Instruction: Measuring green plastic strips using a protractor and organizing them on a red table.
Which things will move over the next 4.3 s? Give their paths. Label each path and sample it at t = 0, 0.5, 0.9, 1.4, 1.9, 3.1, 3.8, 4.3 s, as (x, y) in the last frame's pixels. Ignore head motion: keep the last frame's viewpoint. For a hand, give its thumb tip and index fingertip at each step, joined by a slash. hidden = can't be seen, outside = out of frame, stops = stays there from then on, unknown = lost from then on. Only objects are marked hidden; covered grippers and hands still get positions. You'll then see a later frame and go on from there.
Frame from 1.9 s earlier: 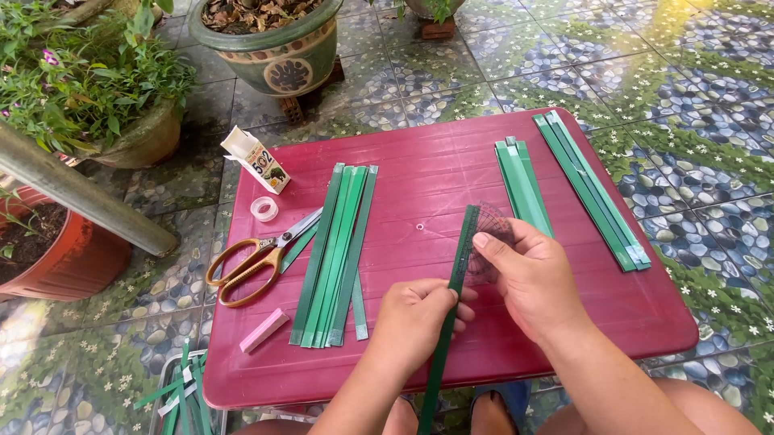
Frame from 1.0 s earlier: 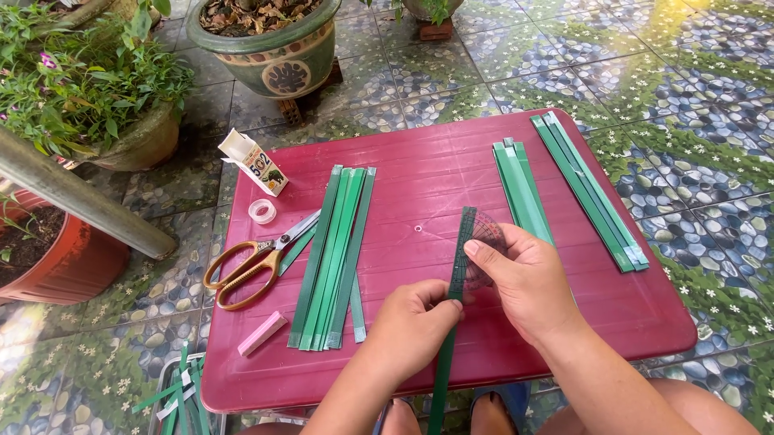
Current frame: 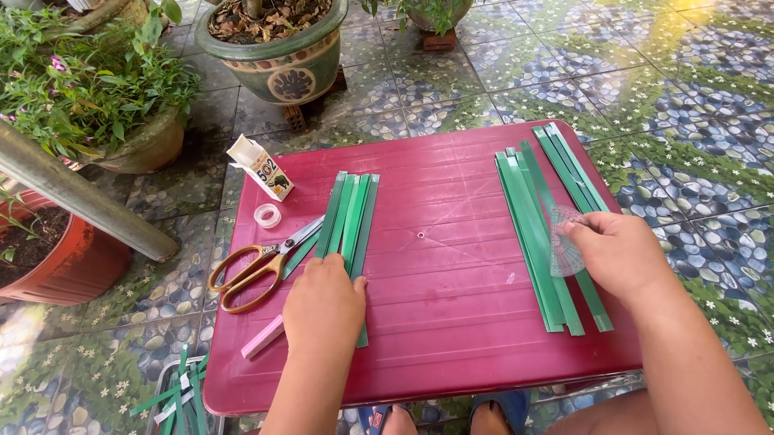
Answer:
clear plastic protractor: (565, 242) (561, 235) (531, 240) (462, 278) (472, 261) (455, 277) stops
dark green plastic strip: (564, 237) (547, 236) stops
green plastic strip: (352, 242) (354, 248) (353, 238) (448, 250) (447, 208) (437, 195) stops
left hand: (362, 282)/(341, 279) (356, 279)/(337, 265) (349, 251)/(346, 254) (436, 290)/(440, 262) (438, 282)/(444, 268) (434, 277)/(440, 260) (436, 280)/(441, 265) (435, 280)/(443, 270)
right hand: (568, 226)/(566, 241) (569, 220)/(561, 231) (538, 226)/(519, 228) (466, 260)/(453, 259) (469, 254)/(464, 254) (443, 277)/(435, 275) (443, 281)/(441, 283) (443, 281)/(439, 283)

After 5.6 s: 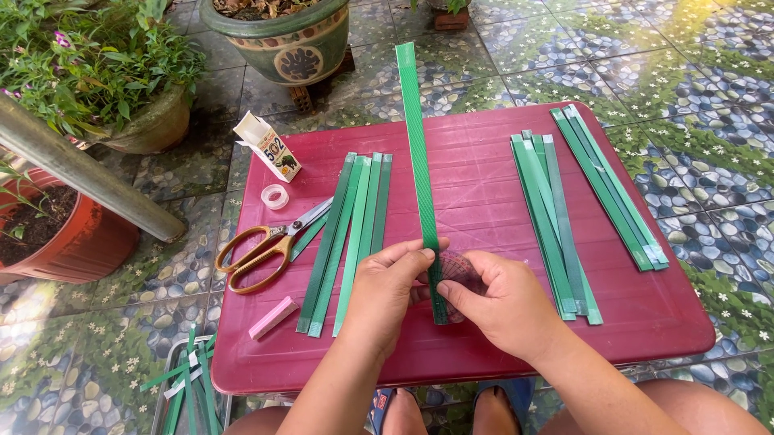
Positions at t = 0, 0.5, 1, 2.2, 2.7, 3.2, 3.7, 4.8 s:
clear plastic protractor: (456, 280) (456, 279) (498, 236) (487, 246) (453, 279) (455, 281) (456, 278) (496, 239)
green plastic strip: (423, 191) (418, 191) (468, 216) (470, 247) (435, 281) (434, 284) (430, 279) (469, 306)
left hand: (434, 255)/(442, 238) (433, 254)/(439, 238) (450, 277)/(460, 267) (449, 273)/(466, 259) (426, 252)/(444, 241) (423, 257)/(441, 243) (419, 252)/(438, 241) (465, 290)/(482, 301)
right hand: (438, 282)/(438, 284) (444, 281)/(440, 277) (495, 235)/(493, 226) (472, 250)/(469, 251) (441, 283)/(434, 276) (441, 286)/(436, 280) (441, 280)/(437, 279) (484, 238)/(479, 228)

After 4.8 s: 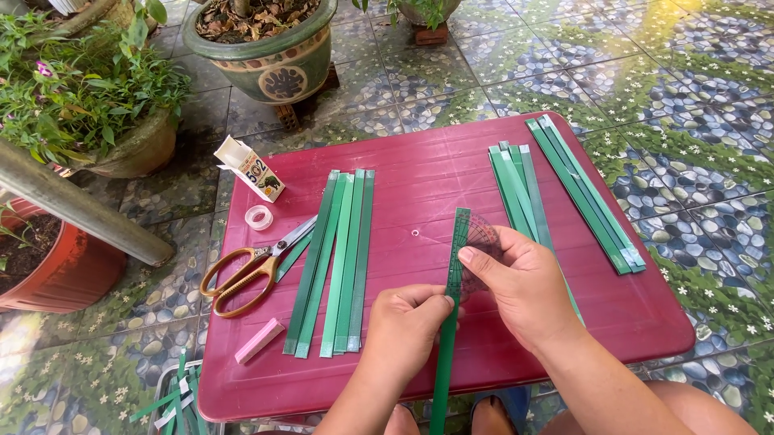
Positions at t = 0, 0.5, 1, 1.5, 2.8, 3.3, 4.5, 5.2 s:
clear plastic protractor: (475, 251) (475, 247) (460, 298) (537, 238) (444, 282) stops
green plastic strip: (450, 320) (443, 319) (436, 285) (525, 235) (500, 240) stops
green plastic strip: hidden hidden (352, 242) (351, 250) (419, 202) (425, 199) stops
left hand: (448, 303)/(464, 314) (442, 298)/(461, 297) (407, 267)/(403, 255) (351, 285)/(335, 265) (420, 266)/(428, 260) (427, 272)/(435, 260) stops
right hand: (463, 251)/(458, 241) (476, 238)/(468, 230) (454, 276)/(438, 285) (537, 217)/(530, 225) (431, 281)/(426, 283) (438, 274)/(426, 271) stops

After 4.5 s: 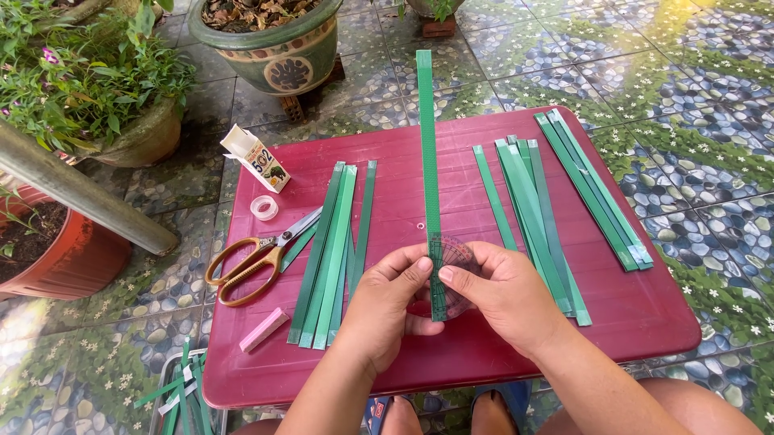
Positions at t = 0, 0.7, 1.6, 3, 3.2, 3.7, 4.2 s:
clear plastic protractor: (452, 271) (454, 271) (443, 284) (483, 241) (481, 242) (483, 244) (442, 287)
green plastic strip: (432, 188) (434, 186) (407, 201) (463, 232) (464, 235) (468, 237) (425, 292)
left hand: (431, 262)/(440, 250) (432, 263)/(440, 253) (416, 261)/(432, 247) (447, 290)/(461, 297) (446, 291)/(462, 292) (449, 296)/(465, 306) (413, 264)/(433, 247)
right hand: (441, 270)/(429, 266) (441, 270)/(431, 268) (428, 285)/(419, 279) (476, 238)/(468, 230) (473, 241)/(465, 234) (472, 241)/(470, 241) (428, 288)/(423, 293)

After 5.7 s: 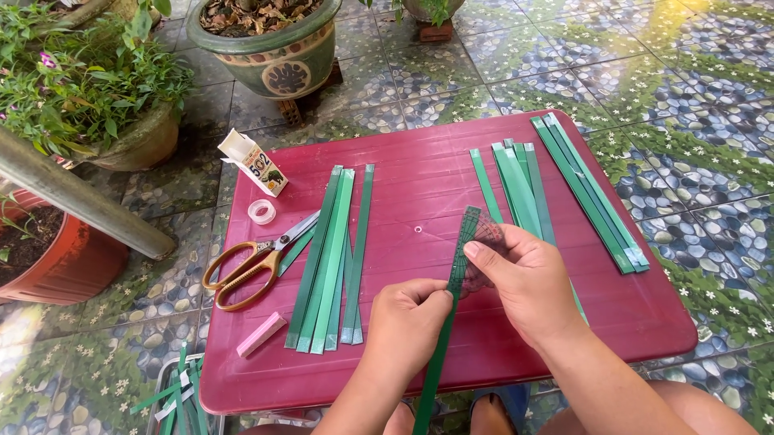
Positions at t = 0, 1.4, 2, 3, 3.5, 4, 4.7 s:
clear plastic protractor: (480, 249) (472, 288) (527, 238) (556, 256) hidden hidden (519, 321)
green plastic strip: (447, 320) (450, 282) (499, 240) stops
light green plastic strip: (334, 259) (334, 259) (344, 253) (328, 256) (356, 245) (377, 243) (382, 235)
left hand: (444, 298)/(469, 300) (394, 264)/(385, 251) (352, 281)/(340, 269) (338, 266)/(331, 253) (344, 266)/(339, 253) (356, 259)/(357, 248) (395, 260)/(389, 233)
right hand: (469, 245)/(465, 244) (470, 268)/(451, 275) (535, 219)/(525, 235) (565, 238)/(552, 253) unknown

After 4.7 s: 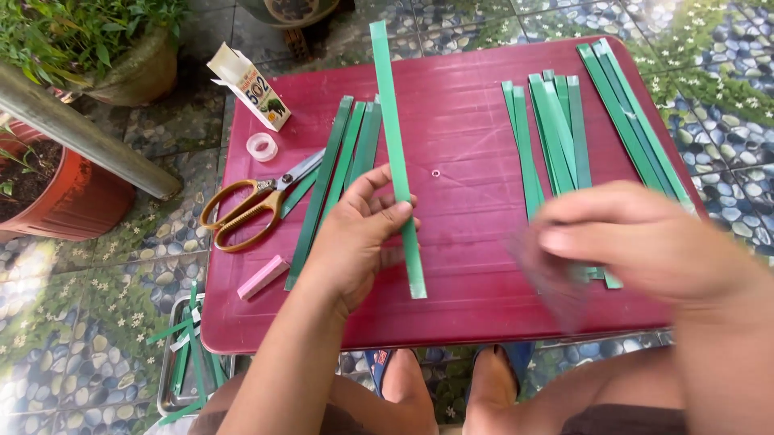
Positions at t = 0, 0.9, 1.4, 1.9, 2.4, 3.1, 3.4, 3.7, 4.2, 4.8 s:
clear plastic protractor: (550, 275) (469, 222) (469, 223) (470, 222) (469, 223) (457, 239) (452, 243) (452, 243) (453, 243) (467, 228)
light green plastic strip: (398, 163) (452, 126) (455, 128) (455, 127) (454, 127) (430, 142) (423, 145) (423, 145) (421, 147) (417, 149)
left hand: (407, 202)/(402, 173) (442, 221)/(457, 202) (440, 218)/(457, 199) (442, 222)/(458, 201) (442, 222)/(457, 202) (430, 218)/(446, 203) (431, 217)/(442, 203) (430, 215)/(439, 202) stops
right hand: (542, 235)/(529, 264) (453, 224)/(449, 224) (448, 230)/(442, 224) (453, 226)/(446, 225) (454, 225)/(448, 226) (445, 244)/(439, 242) (442, 245)/(436, 243) (438, 245)/(433, 245) (437, 246)/(433, 244) (456, 228)/(452, 219)

